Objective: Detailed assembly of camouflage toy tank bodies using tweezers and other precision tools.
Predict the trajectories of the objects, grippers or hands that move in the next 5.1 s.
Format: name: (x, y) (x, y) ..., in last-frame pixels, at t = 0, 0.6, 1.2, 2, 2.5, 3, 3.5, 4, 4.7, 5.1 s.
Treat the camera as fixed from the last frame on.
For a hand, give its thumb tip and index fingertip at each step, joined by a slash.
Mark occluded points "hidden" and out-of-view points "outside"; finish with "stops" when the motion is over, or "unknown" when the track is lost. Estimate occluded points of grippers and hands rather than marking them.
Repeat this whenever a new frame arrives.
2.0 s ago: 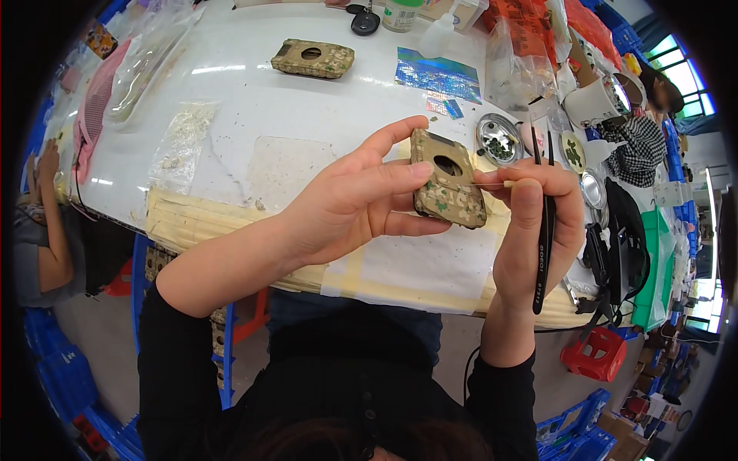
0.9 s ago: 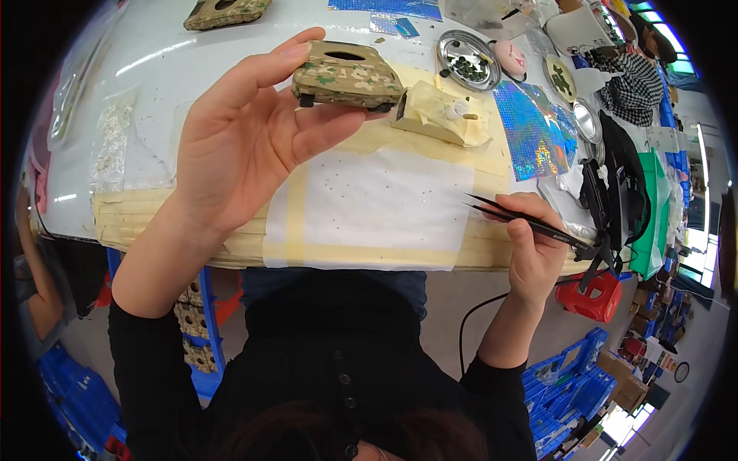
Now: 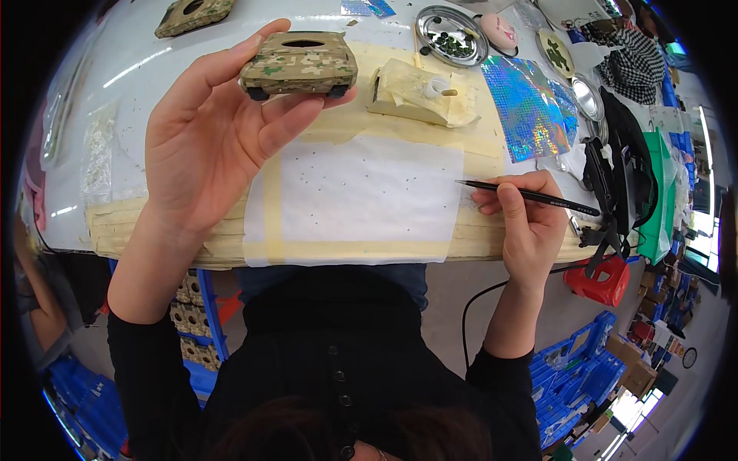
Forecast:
camouflage toy tank body: hidden hidden hidden hidden (301, 64) (303, 64) (305, 64) (320, 70) (330, 79) (329, 80)
black tweezers: (530, 196) (531, 197) (535, 196) (530, 198) (530, 197) (535, 201) (526, 222) (503, 302) (489, 39) (487, 38)
right hand: (502, 185)/(503, 184) (501, 186)/(502, 187) (511, 185)/(509, 184) (503, 186)/(503, 187) (505, 186)/(504, 187) (508, 191)/(509, 190) (504, 211)/(519, 206) (443, 266)/(492, 245) (410, 25)/(414, 38) (401, 28)/(411, 39)

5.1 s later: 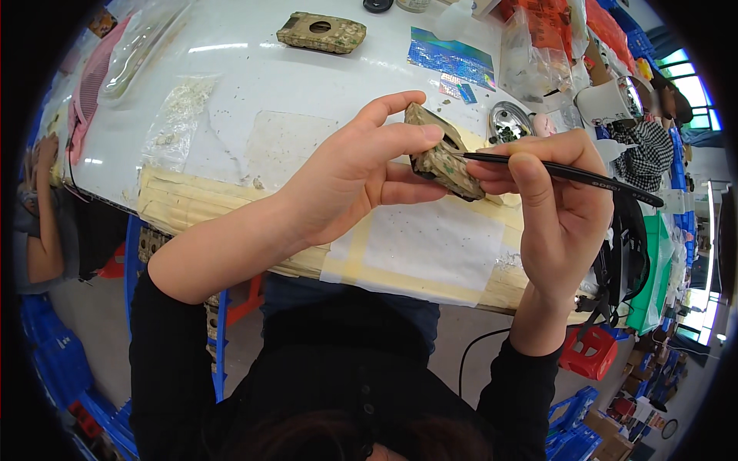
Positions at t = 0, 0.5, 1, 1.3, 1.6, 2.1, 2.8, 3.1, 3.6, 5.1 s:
black tweezers: (558, 171) (555, 169) (555, 171) (555, 173) (554, 176) (554, 178) (554, 180) (556, 181) (516, 252) (529, 248)

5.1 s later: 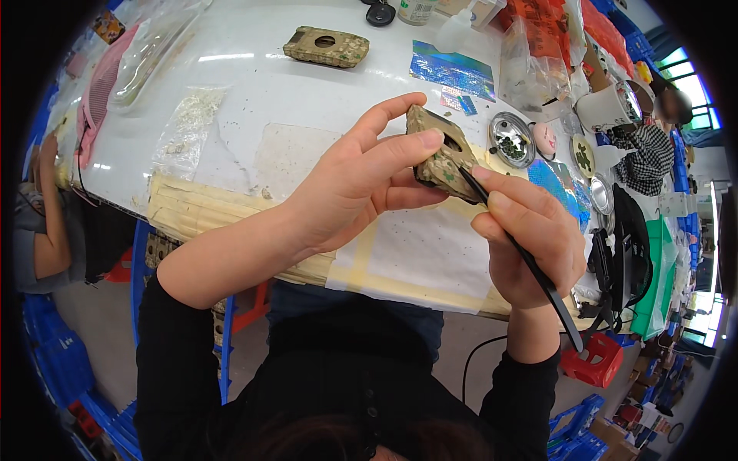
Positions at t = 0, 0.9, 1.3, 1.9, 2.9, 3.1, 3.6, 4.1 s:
black tweezers: (525, 254) (523, 254) (550, 240) (586, 276) (560, 265) (561, 269) (471, 343) (466, 340)
left hand: (425, 129)/(430, 107) (425, 131)/(428, 111) (421, 125)/(433, 113) (400, 117)/(426, 110) (401, 113)/(420, 105) (401, 112)/(415, 106) (411, 112)/(439, 117) (400, 111)/(422, 110)
right hand: (454, 217)/(495, 195) (456, 216)/(495, 195) (491, 220)/(536, 192) (572, 228)/(581, 232) (552, 222)/(544, 212) (547, 249)/(554, 213) (440, 325)/(445, 312) (438, 324)/(439, 311)

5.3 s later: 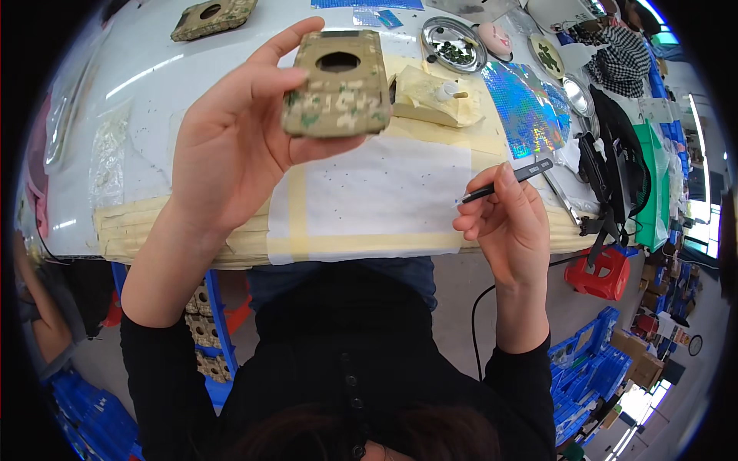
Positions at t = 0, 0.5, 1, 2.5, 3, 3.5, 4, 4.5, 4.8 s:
camouflage toy tank body: (337, 85) (382, 177) (381, 178) (364, 93) (370, 98) stops
black tweezers: (505, 182) (522, 145) (476, 119) (516, 150) (544, 169) (515, 149) (512, 150) (533, 138) (520, 131)
thin glue applicator needle with wooden handle: (459, 95) (459, 95) (459, 95) (466, 94) (472, 111) (437, 103) (432, 100) (449, 91) (437, 91)
left hand: (287, 71)/(328, 27) (385, 189)/(396, 190) (390, 196)/(402, 192) (322, 65)/(360, 34) (328, 64)/(367, 40) (330, 68)/(370, 43) unknown
right hand: (510, 166)/(469, 184) (519, 126)/(473, 160) (456, 107)/(436, 150) (478, 101)/(490, 90) (464, 114)/(484, 95) (443, 95)/(461, 90) (438, 93)/(453, 91) (475, 76)/(468, 78) (466, 72)/(459, 76)

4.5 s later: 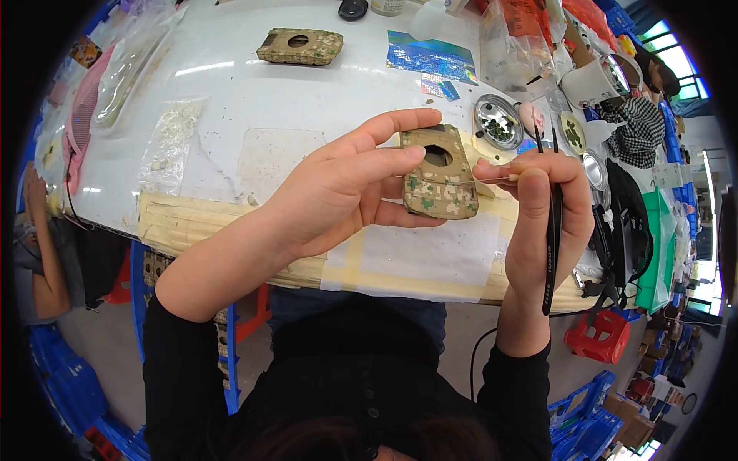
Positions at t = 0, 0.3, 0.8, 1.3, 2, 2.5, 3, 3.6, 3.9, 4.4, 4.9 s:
camouflage toy tank body: (438, 172) (439, 172) (439, 185) (438, 184) (438, 185) (438, 192) (435, 193) (432, 192) (432, 190) stops
black tweezers: (552, 219) (544, 213) (537, 210) (565, 234) (540, 220) (538, 207) (551, 226) (543, 203) (539, 208) stops
thin glue applicator needle with wooden handle: (500, 179) (492, 176) (508, 167) (525, 186) (485, 182) (509, 162) (503, 170) stops
left hand: (420, 144)/(442, 122) (421, 143)/(442, 122) (428, 157)/(449, 136) (424, 152)/(448, 138) (424, 152)/(446, 138) (429, 166)/(455, 152) (434, 177)/(452, 177) (444, 185)/(445, 190) (442, 181)/(445, 186) (439, 180)/(441, 183) (438, 179)/(441, 181)
right hand: (520, 169)/(514, 169) (514, 165)/(508, 166) (522, 163)/(532, 167) (530, 177)/(537, 178) (506, 172)/(505, 174) (524, 158)/(532, 162) (514, 190)/(543, 158) (517, 194)/(499, 177) (510, 194)/(494, 180) (492, 193)/(484, 181) (488, 191)/(481, 182)

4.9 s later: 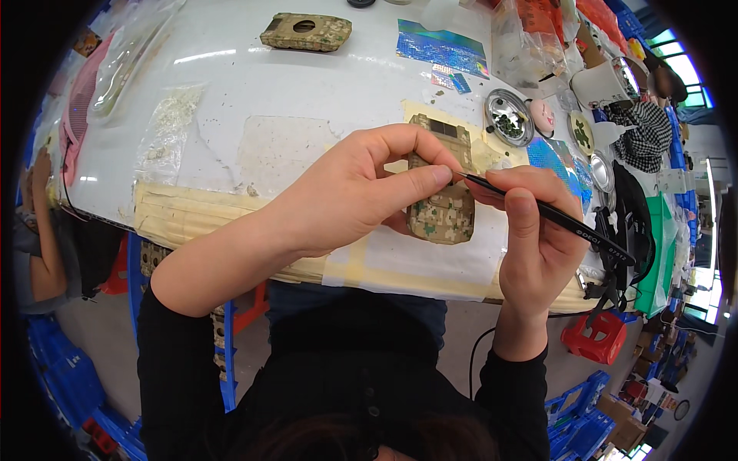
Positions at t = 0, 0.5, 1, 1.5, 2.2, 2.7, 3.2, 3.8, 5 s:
camouflage toy tank body: (441, 181) (441, 180) (442, 175) (442, 175) (441, 177) (440, 176) (440, 178) hidden (446, 152)
black tweezers: (550, 213) (551, 214) (554, 222) (549, 229) (548, 236) (546, 236) (545, 236) (544, 235) (570, 188)
left hand: (451, 174)/(453, 177) (452, 174)/(455, 178) (441, 165)/(458, 163) stops
right hand: (503, 190)/(495, 180) (506, 189)/(496, 180) (506, 214)/(503, 198) (484, 226)/(492, 203) (477, 229)/(487, 205) (475, 230)/(487, 205) unknown

